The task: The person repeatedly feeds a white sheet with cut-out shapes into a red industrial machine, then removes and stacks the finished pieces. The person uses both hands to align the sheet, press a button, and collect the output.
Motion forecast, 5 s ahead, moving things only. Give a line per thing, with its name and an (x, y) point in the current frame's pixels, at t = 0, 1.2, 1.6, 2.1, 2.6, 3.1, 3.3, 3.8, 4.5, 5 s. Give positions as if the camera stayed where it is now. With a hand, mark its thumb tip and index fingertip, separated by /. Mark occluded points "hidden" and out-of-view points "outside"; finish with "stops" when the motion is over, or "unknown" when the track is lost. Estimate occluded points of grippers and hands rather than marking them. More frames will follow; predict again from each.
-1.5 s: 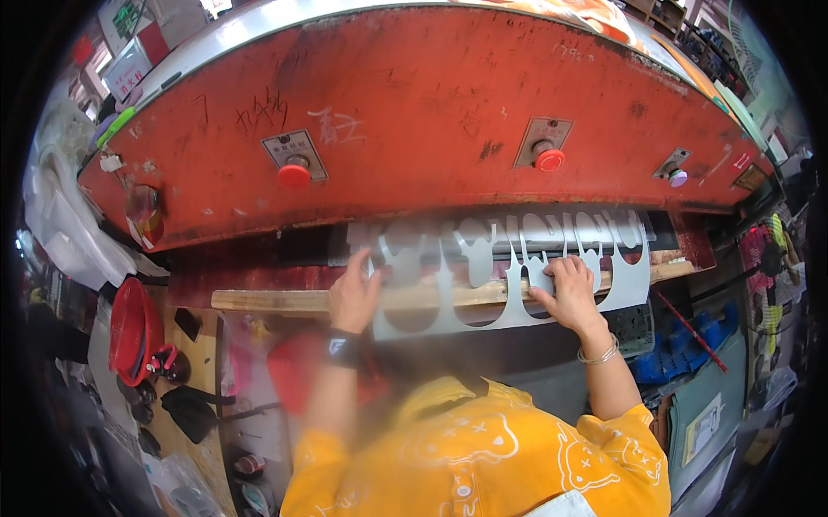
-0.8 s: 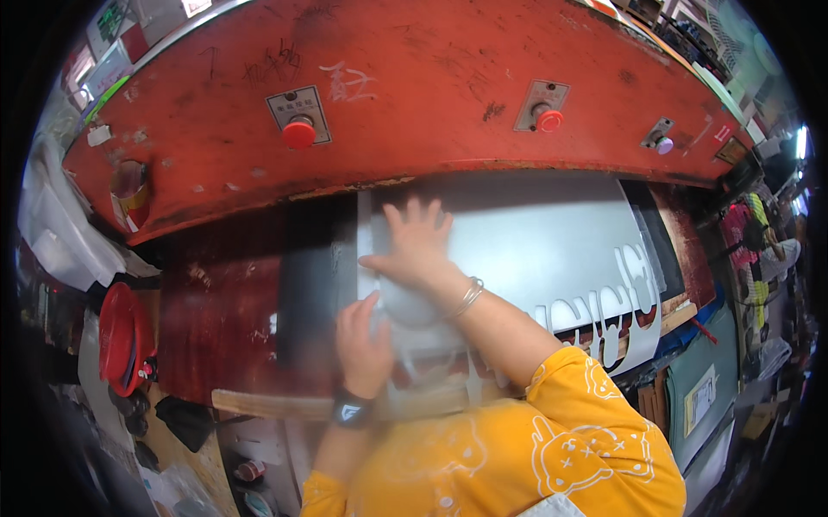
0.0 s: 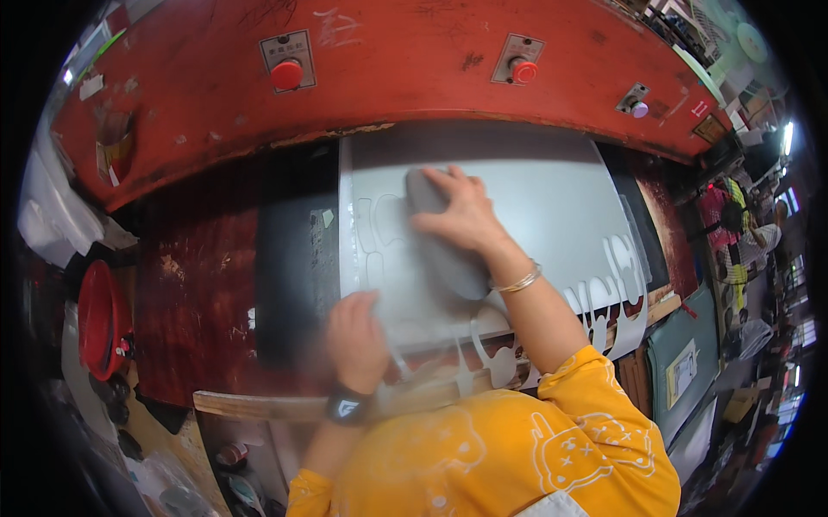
pale grey sheet with cut-outs: (498, 265) (496, 152) (501, 135) (516, 151) (510, 184) (510, 241) (510, 241) (510, 241) (503, 183) (501, 177)
dark grey cutting die: (448, 235) (445, 166) (445, 167) (445, 169) (445, 170) (454, 215) (480, 221) (520, 215) (499, 167) (501, 171)
dark red sliding tray with wooden handle: (246, 297) (239, 230) (250, 206) (267, 199) (248, 239) (244, 284) (244, 284) (244, 284) (246, 236) (281, 189)
left hand: (373, 319)/(374, 294) (425, 283)/(417, 280) (410, 216)/(402, 215) (410, 220)/(401, 220) (421, 285)/(412, 284) (437, 375)/(431, 373) (441, 387)/(436, 383) (446, 387)/(440, 382) (417, 280)/(408, 284) (403, 213)/(395, 218)
right hand: (419, 227)/(429, 172) (626, 107)/(652, 113) (588, 148)/(595, 142) (524, 225)/(529, 208) (451, 192)/(470, 148) (439, 260)/(450, 208) (487, 265)/(485, 213) (513, 255)/(517, 213) (620, 100)/(649, 104) (559, 199)/(559, 185)

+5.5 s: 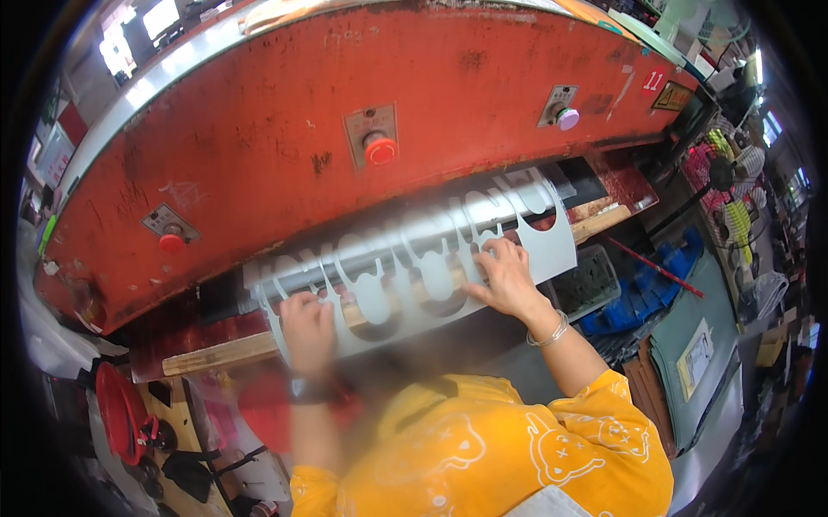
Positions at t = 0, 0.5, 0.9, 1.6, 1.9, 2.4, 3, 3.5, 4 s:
pale grey sheet with cut-outs: (414, 261) (420, 294) (431, 309) (431, 309) (421, 281) (423, 246) (418, 251) (437, 284) (446, 315)
dark grey cutting die: (423, 237) (424, 241) (485, 263) (494, 234) (484, 214) (484, 214) (484, 214) (484, 214) (516, 265)
dark red sliding tray with wooden handle: (213, 339) (206, 372) (205, 373) (205, 373) (212, 357) (207, 323) (212, 333) (213, 365) (217, 382)
left hand: (328, 310)/(323, 315) (363, 387)/(354, 392) (384, 446)/(378, 447) (382, 430)/(374, 433) (356, 375)/(350, 382) (321, 301)/(319, 298) (326, 297)/(324, 299) (361, 379)/(354, 386) (337, 414)/(324, 392)
right hand: (467, 287)/(477, 259) (417, 271)/(429, 222) (497, 316)/(495, 267) (491, 278)/(495, 240) (531, 157)/(567, 135) (554, 161)/(580, 148) (550, 221)/(559, 218) (514, 233)/(533, 200) (520, 312)/(519, 270)

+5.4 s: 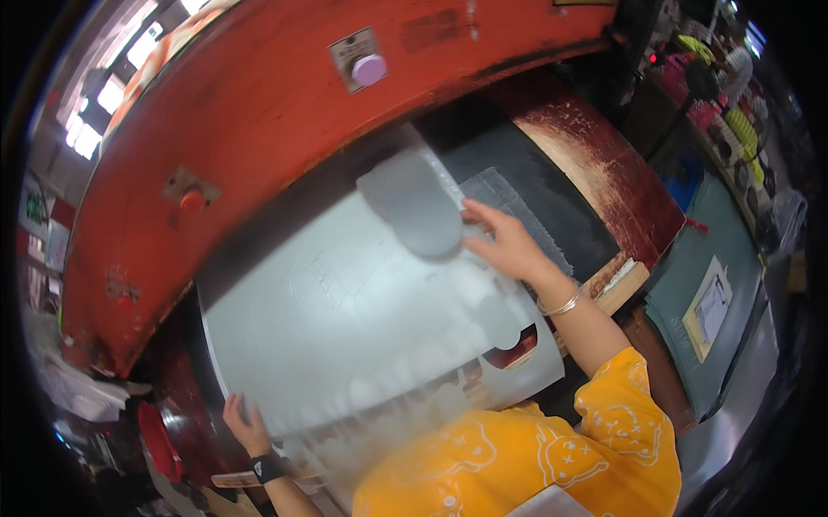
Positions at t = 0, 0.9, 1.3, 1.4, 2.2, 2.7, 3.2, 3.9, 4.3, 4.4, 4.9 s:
pale grey sheet with cut-outs: (375, 310) (382, 314) (385, 343) (387, 347) (369, 357) (391, 390) (412, 386) (437, 419) (454, 416) (441, 406) (443, 400)
dark grey cutting die: (414, 204) (429, 231) hidden hidden hidden (487, 369) (583, 352) (622, 352) stops
dark red sliding tray with wooden handle: (188, 394) (222, 458) outside outside outside outside outside stops
stack of grey U-shaped pieces: hidden hidden hidden hidden hidden hidden hidden hidden hidden (509, 515) (562, 473)
left hand: (253, 411)/(239, 396) (312, 456)/(314, 461) (340, 476)/(332, 477) (330, 485)/(315, 488) (294, 480)/(269, 477) outside outside outside outside outside/(502, 512) (546, 479)/(554, 456)
right hand: (466, 241)/(465, 199) (495, 201)/(514, 149) (455, 229)/(549, 142) (525, 257)/(590, 189) (532, 347)/(533, 335) (484, 381)/(491, 338) (592, 378)/(593, 342) (637, 415)/(636, 396) (630, 439)/(628, 426) (608, 454)/(606, 444) (579, 473)/(578, 465)

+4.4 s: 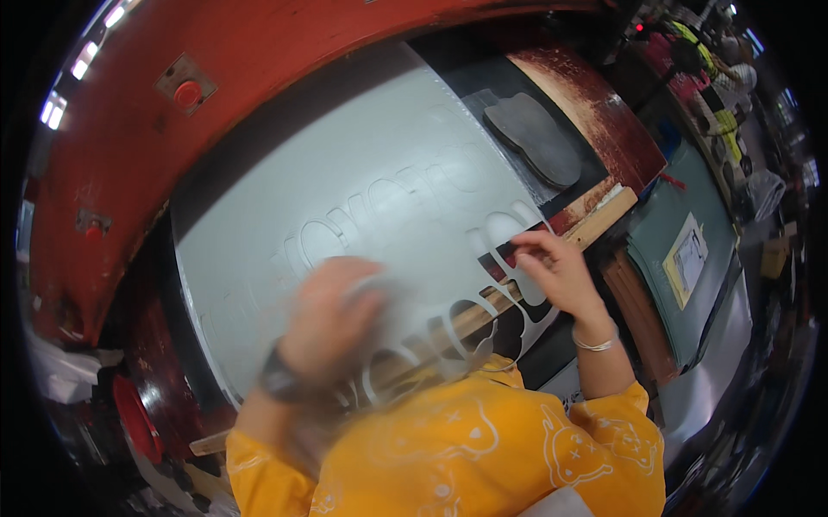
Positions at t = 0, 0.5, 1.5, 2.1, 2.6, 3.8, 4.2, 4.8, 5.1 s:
stack of grey U-shaped pieces: (375, 295) (459, 264) (378, 307) (332, 265) (226, 184) (315, 344) (306, 343) (163, 239) (161, 274)
left hand: (364, 305)/(364, 277) (435, 264)/(447, 229) (361, 320)/(378, 278) (312, 251)/(344, 244) (209, 135)/(238, 156) (319, 353)/(320, 308) (291, 345)/(311, 307) (133, 203)/(164, 189) (178, 327)/(183, 288)
right hand: (525, 258)/(520, 240) (480, 259)/(476, 241) (439, 302)/(423, 273) (379, 347)/(353, 309) (388, 350)/(354, 309) (353, 352)/(330, 324) (351, 354)/(327, 329) (328, 373)/(295, 338) (326, 371)/(299, 340)

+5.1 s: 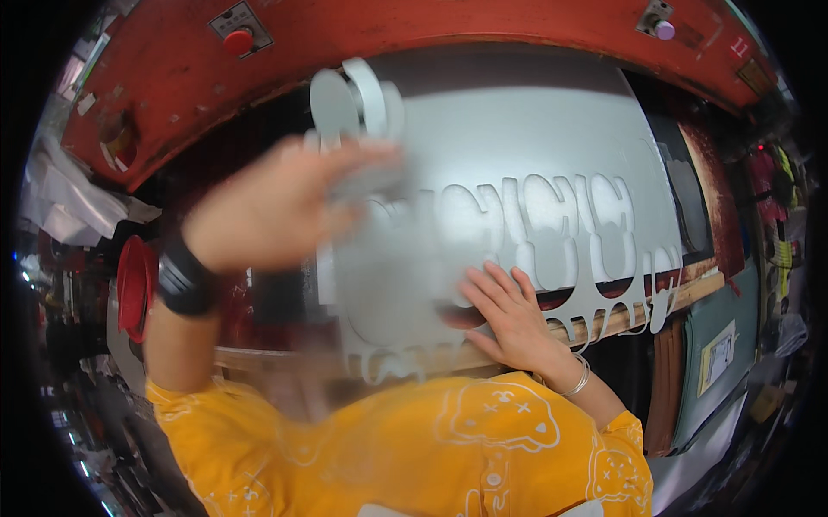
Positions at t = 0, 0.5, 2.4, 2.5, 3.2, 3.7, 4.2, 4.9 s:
pale grey sheet with cut-outs: (498, 207) (498, 207) (520, 192) (519, 192) (521, 200) (521, 200) (521, 200) (488, 189)
stack of grey U-shaped pieces: (362, 136) (382, 265) (632, 238) (632, 237) (667, 220) (730, 101) (659, 177) (237, 267)
left hand: (352, 216)/(387, 169) (382, 316)/(409, 275) (629, 301)/(660, 258) (631, 300)/(661, 257) (668, 209)/(666, 199) (726, 58)/(715, 74) (713, 152)/(688, 155) (272, 283)/(248, 251)
right hand: (469, 328)/(464, 287) (451, 334)/(437, 302) (665, 323)/(657, 305) (666, 318)/(659, 299) (639, 291)/(655, 255) (625, 301)/(637, 253) (629, 248)/(614, 181) (599, 212)/(594, 190)

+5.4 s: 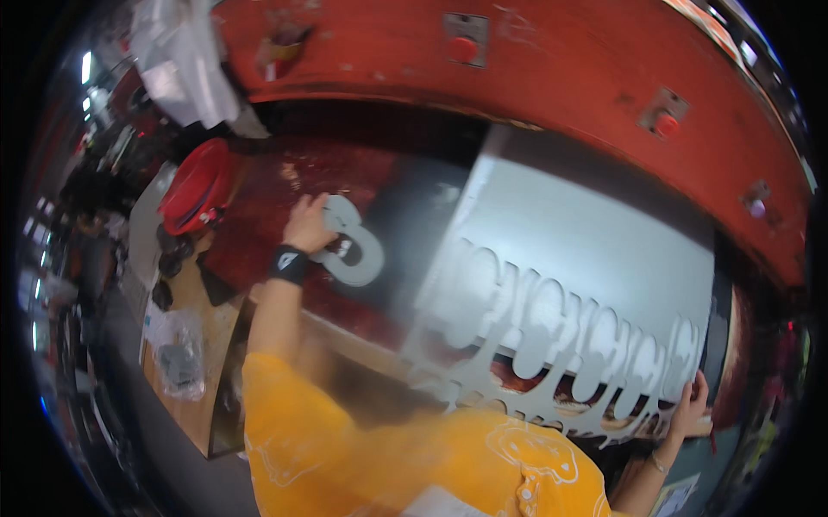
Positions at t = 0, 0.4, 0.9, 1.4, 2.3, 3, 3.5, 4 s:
pale grey sheet with cut-outs: (569, 284) (569, 308) (591, 306) (599, 305) (586, 292) (590, 300) (594, 295) (561, 283)
dark grey cutting die: (715, 349) (715, 349) (715, 349) (715, 349) (715, 349) (712, 342) (711, 339) (603, 293)
left hand: (335, 238)/(325, 193) (397, 290)/(402, 266) (378, 288)/(378, 265) (399, 276)/(397, 253) (434, 271)/(438, 240) (429, 300)/(422, 273) (435, 306)/(436, 273) (445, 319)/(460, 280)
right hand: (689, 386)/(699, 374) (679, 404)/(683, 392) (668, 401)/(681, 380) (681, 391)/(693, 367) (699, 347)/(706, 327) (701, 365)/(714, 352) (699, 358)/(716, 334) (601, 326)/(614, 277)

